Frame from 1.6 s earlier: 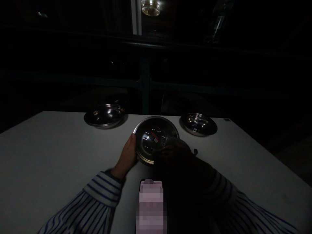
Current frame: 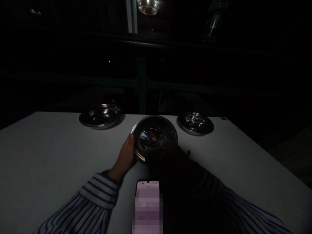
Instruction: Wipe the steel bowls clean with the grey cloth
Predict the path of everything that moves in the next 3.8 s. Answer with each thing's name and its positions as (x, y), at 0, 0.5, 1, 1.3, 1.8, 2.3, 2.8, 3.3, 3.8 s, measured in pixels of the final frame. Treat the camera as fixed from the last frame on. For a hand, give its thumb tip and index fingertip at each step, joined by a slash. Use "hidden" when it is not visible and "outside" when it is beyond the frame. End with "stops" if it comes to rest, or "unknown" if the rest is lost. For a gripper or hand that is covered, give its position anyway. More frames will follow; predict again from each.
grey cloth: (165, 150) (160, 153) (164, 150) (149, 154) (150, 155) (162, 147) (164, 149) (158, 149) (147, 155)
right hand: (149, 165)/(145, 155) (148, 164)/(143, 157) (149, 164)/(147, 157) (146, 163)/(140, 154) (148, 163)/(143, 157) (153, 164)/(148, 157) (152, 161)/(146, 153) (153, 163)/(147, 157) (146, 164)/(139, 158)

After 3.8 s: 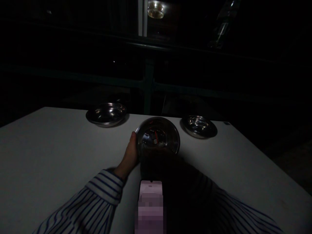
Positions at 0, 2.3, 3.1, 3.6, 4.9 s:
grey cloth: (151, 155) (154, 151) (157, 156) (169, 152) (172, 153)
right hand: (150, 164)/(143, 157) (149, 159)/(143, 149) (149, 163)/(146, 157) (153, 166)/(148, 156) (158, 166)/(159, 163)

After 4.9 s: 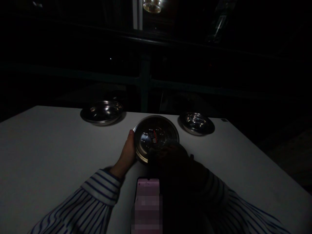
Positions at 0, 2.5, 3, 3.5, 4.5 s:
grey cloth: (169, 150) hidden (165, 149) (168, 149) (159, 157)

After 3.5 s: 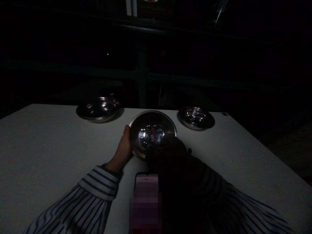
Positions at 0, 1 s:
grey cloth: (166, 144) (157, 152)
right hand: (152, 160)/(155, 158) (145, 163)/(140, 153)

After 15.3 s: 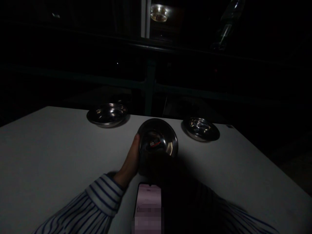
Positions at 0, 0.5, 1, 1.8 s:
grey cloth: (151, 162) (156, 161) (148, 161) (175, 156)
right hand: (142, 174)/(139, 162) (150, 169)/(147, 156) (146, 170)/(141, 158) (162, 168)/(162, 166)

